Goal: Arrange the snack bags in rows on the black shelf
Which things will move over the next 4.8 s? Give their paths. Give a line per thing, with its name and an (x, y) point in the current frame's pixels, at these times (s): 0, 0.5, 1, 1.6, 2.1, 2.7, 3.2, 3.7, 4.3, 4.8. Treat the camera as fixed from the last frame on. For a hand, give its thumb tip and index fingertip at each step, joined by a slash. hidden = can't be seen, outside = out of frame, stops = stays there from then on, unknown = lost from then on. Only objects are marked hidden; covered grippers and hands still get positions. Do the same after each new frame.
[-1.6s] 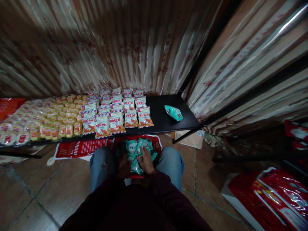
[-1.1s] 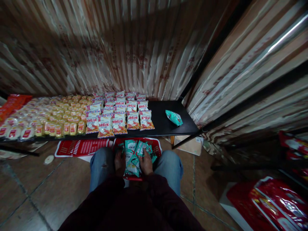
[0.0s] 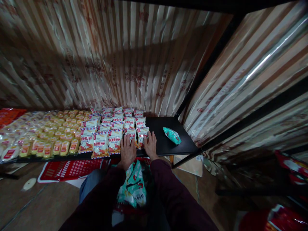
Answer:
left hand: (134, 147)/(134, 138) (134, 148)/(134, 139) (134, 138)/(134, 131) (134, 138)/(133, 130) (110, 140)/(107, 133) (94, 130)/(87, 125) (96, 130)/(92, 124) (96, 130)/(92, 125) (96, 128)/(93, 124) (97, 129)/(96, 124)
right hand: (146, 138)/(148, 132) (142, 140)/(145, 133) (141, 129)/(143, 124) (141, 129)/(142, 124) (134, 129)/(135, 123) (104, 125)/(106, 120) (101, 125)/(104, 121) unknown

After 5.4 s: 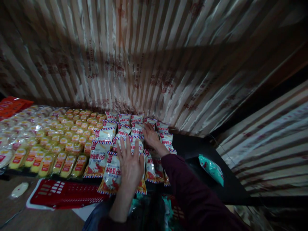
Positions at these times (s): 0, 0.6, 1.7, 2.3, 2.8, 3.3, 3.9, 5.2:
left hand: (140, 153)/(138, 140) (143, 164)/(146, 150) (163, 174)/(162, 160) (165, 174)/(162, 159) (182, 184)/(180, 168) (179, 183)/(180, 167) (179, 182)/(180, 166) (145, 150)/(143, 142)
right hand: (143, 129)/(143, 123) (139, 130)/(139, 124) (149, 129)/(150, 125) (158, 127)/(158, 123) (166, 132)/(165, 128) (165, 132)/(164, 128) (166, 133)/(164, 129) (144, 136)/(143, 131)

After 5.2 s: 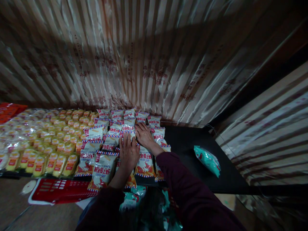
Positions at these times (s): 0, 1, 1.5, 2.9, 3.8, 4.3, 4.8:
left hand: (137, 146)/(135, 138) (137, 145)/(134, 137) (139, 147)/(135, 138) (98, 137)/(90, 131) (98, 139)/(94, 132) (104, 142)/(103, 134) (105, 141)/(105, 135)
right hand: (136, 131)/(135, 126) (135, 130)/(134, 126) (134, 130)/(134, 124) (107, 136)/(106, 128) (108, 135)/(107, 129) (110, 144)/(109, 137) (110, 143)/(108, 136)

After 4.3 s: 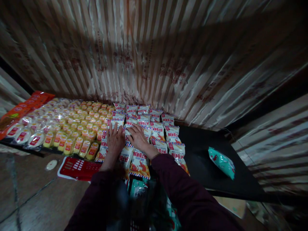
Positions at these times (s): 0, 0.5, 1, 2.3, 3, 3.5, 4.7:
bunch of teal snack bags: (147, 196) (147, 196) (147, 196) (147, 196) (147, 196) (150, 193) (151, 188)
red plastic basket: (155, 206) (155, 206) (155, 206) (155, 206) (155, 206) (155, 206) (159, 201)
left hand: (123, 133)/(122, 126) (124, 132)/(123, 128) (126, 129)/(124, 123) (133, 163)/(129, 151) (142, 189)/(142, 175) (146, 226)/(146, 207) (144, 224)/(138, 204)
right hand: (128, 136)/(126, 129) (128, 135)/(126, 129) (129, 135)/(126, 130) (138, 159)/(135, 149) (158, 202)/(152, 188) (166, 209)/(168, 199) (179, 197)/(172, 196)

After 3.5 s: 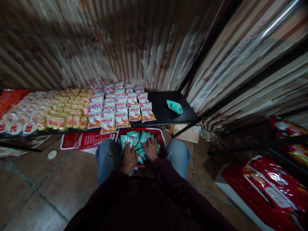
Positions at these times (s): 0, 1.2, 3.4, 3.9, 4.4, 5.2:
bunch of teal snack bags: (139, 145) (140, 142) (142, 145) (142, 145) (149, 148) (145, 148)
red plastic basket: (141, 148) (144, 143) (145, 146) (143, 147) (150, 150) (149, 149)
right hand: (146, 143)/(147, 139) (154, 135)/(151, 138) (154, 143)/(152, 143) unknown

